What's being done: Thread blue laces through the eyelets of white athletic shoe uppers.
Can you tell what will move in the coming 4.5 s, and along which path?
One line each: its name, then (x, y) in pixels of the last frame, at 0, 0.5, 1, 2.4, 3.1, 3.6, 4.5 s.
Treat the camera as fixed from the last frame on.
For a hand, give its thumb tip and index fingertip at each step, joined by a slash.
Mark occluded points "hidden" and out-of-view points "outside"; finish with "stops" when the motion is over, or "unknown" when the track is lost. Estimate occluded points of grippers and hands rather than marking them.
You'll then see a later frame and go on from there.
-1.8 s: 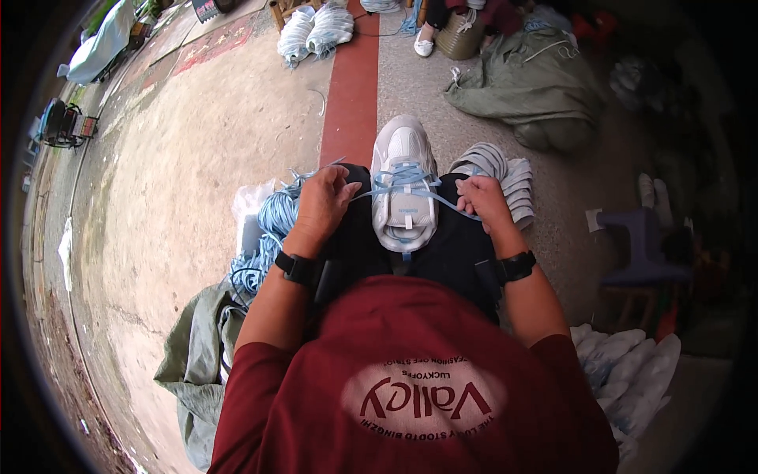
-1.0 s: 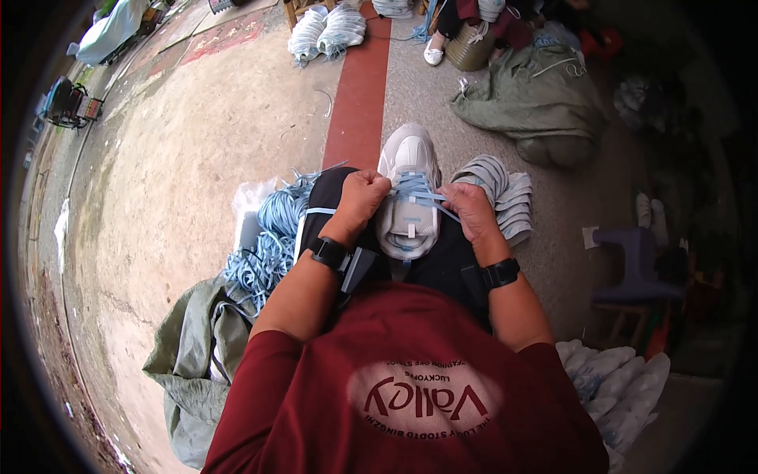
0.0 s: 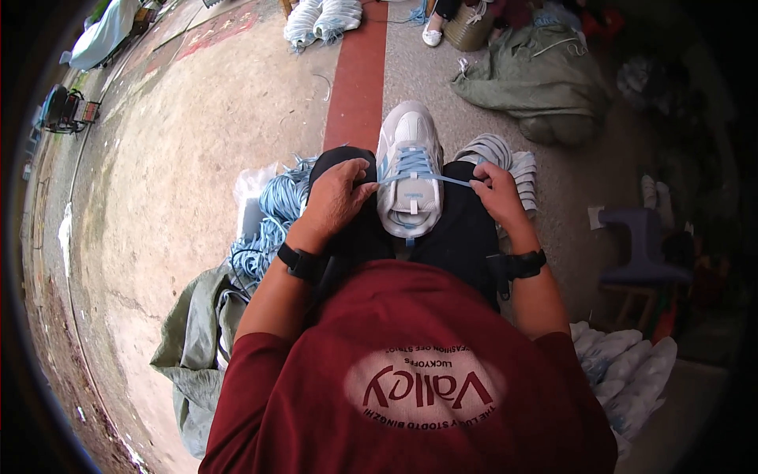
left hand: (372, 186)/(364, 169) (399, 167)/(393, 163) (399, 168)/(394, 167) (365, 168)/(362, 170) (305, 196)/(303, 199) (238, 272)/(235, 274) (352, 205)/(349, 212)
right hand: (469, 184)/(475, 175) (431, 179)/(435, 173) (429, 187)/(437, 184) (436, 181)/(441, 178) (502, 196)/(502, 195) (532, 270)/(533, 274) (459, 225)/(463, 228)

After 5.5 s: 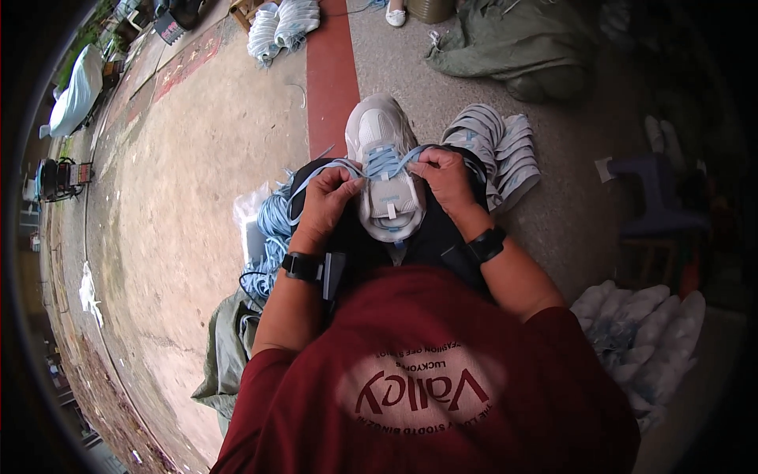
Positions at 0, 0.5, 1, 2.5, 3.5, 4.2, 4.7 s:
white shoe upper: (385, 168) (383, 164) (383, 156) (392, 155) (393, 156) (393, 163) (387, 163)
left hand: (360, 181)/(353, 187) (357, 176)/(352, 183) (395, 181)/(388, 178) (371, 175)/(364, 181) (384, 179)/(377, 176) (250, 256)/(247, 250) (358, 190)/(355, 177)
right hand: (410, 165)/(415, 170) (406, 168)/(414, 168) (409, 169)/(411, 172) (387, 177)/(378, 172) (435, 193)/(438, 205) (534, 193)/(537, 193) (409, 174)/(414, 173)

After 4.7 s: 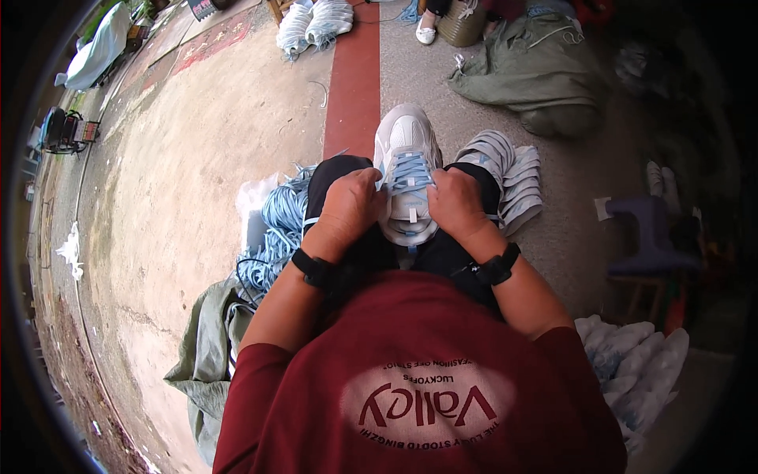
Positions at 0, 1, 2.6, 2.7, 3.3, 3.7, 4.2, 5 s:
white shoe upper: (407, 174) (405, 174) (410, 173) (410, 173) (410, 173) (405, 174) (401, 172) (404, 158)
left hand: (381, 193)/(381, 180) (381, 171)/(380, 171) (234, 239)/(233, 240) (230, 243)/(229, 244) (329, 237)/(326, 241) (399, 214)/(395, 218) (391, 213)/(390, 215) (422, 194)/(419, 193)
right hand: (433, 186)/(437, 186) (431, 161)/(433, 166) (580, 220)/(580, 222) (584, 223)/(584, 225) (498, 233)/(503, 234) (439, 183)/(448, 188) (429, 182)/(438, 187) (435, 187)/(436, 192)

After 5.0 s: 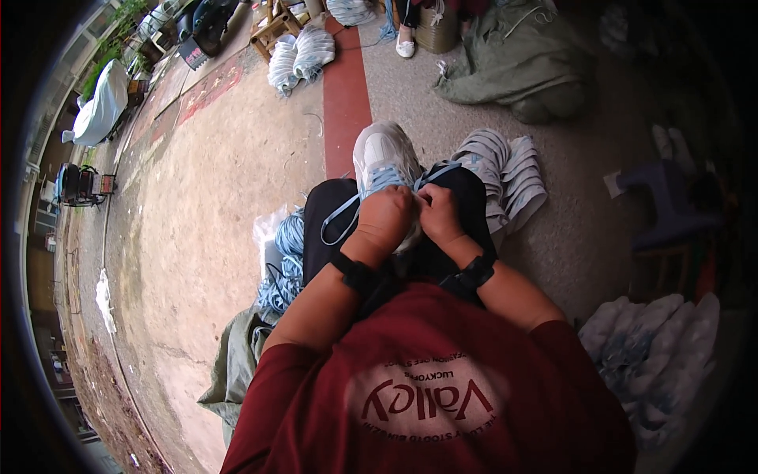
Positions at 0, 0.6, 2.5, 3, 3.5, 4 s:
white shoe upper: (387, 172) (396, 178) (394, 181) stops
left hand: (403, 203)/(401, 203) (332, 205)/(332, 210) (370, 201)/(365, 197) (357, 215)/(355, 215) (278, 245)/(279, 247) (284, 258)/(281, 260)
right hand: (416, 194)/(418, 199) (390, 212)/(386, 211) (461, 181)/(457, 188) (508, 188)/(507, 195) (527, 217)/(529, 213) (553, 190)/(554, 190)

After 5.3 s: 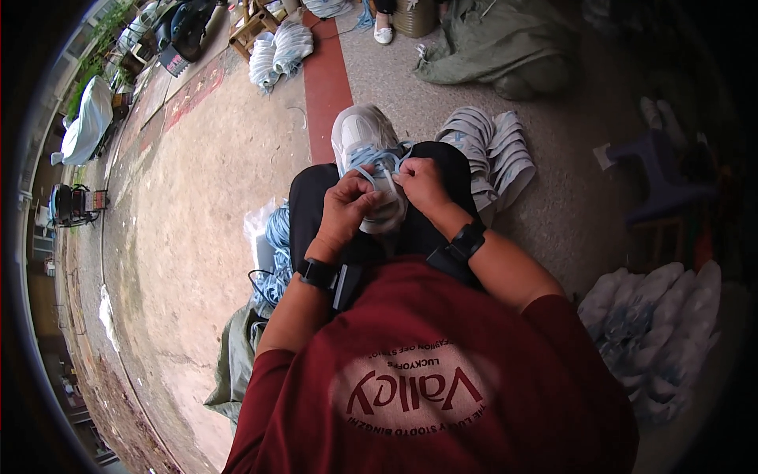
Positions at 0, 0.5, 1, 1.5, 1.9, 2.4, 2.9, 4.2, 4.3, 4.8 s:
white shoe upper: (371, 165) (368, 159) (371, 168) (374, 162) (374, 161) (372, 161) (371, 163) (383, 146) (419, 120) (379, 166)
light blue shoelace: (371, 159) (372, 160) (370, 165) (368, 163) (378, 161) (374, 162) (373, 161) (385, 123) (438, 79) (392, 159)
white shoe upper: hidden hidden hidden hidden hidden hidden hidden (325, 180) (325, 180) (336, 163)
left hand: (380, 196)/(375, 199) (388, 185)/(384, 180) (318, 215)/(317, 220) (325, 188)/(323, 190) (355, 184)/(352, 183) (357, 193)/(354, 198) (353, 201)/(339, 183) (304, 192)/(301, 183) (304, 191)/(302, 183) (313, 189)/(312, 188)
right hand: (394, 176)/(402, 179) (396, 185)/(400, 186) (398, 184)/(406, 184) (366, 201)/(368, 201) (372, 196)/(369, 194) (369, 193)/(365, 192) (377, 215)/(378, 214) (406, 192)/(411, 176) (424, 165)/(432, 151) (392, 229)/(380, 213)

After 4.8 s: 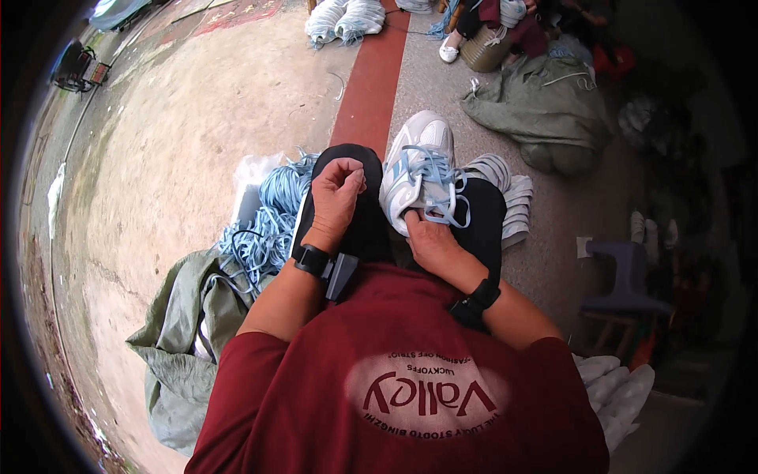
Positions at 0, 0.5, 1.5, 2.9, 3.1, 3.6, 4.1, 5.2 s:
white shoe upper: (420, 178) (507, 163) (478, 161) (499, 313) (509, 310) (505, 314) (507, 311) (491, 305)
light blue shoelace: (435, 178) (526, 140) (497, 156) (504, 314) (512, 310) (511, 317) (508, 313) (492, 310)
white shoe upper: (437, 169) (457, 160) hidden hidden hidden hidden hidden hidden
stack of laced white shoe uppers: hidden (414, 165) (476, 142) (497, 311) (506, 308) (500, 314) (503, 310) (486, 304)
left hand: (361, 172)/(362, 170) (355, 168)/(357, 166) (422, 142)/(422, 135) (410, 173)/(412, 164) (411, 173)/(413, 164) (408, 172)/(409, 161) (407, 172)/(409, 162) (409, 175)/(415, 164)
right hand: (410, 241)/(408, 223) (495, 205)/(499, 179) (442, 197)/(452, 168) (479, 313)/(481, 310) (492, 308)/(494, 309) (473, 317)/(468, 322) (481, 298)/(489, 307) (471, 292)/(474, 296)

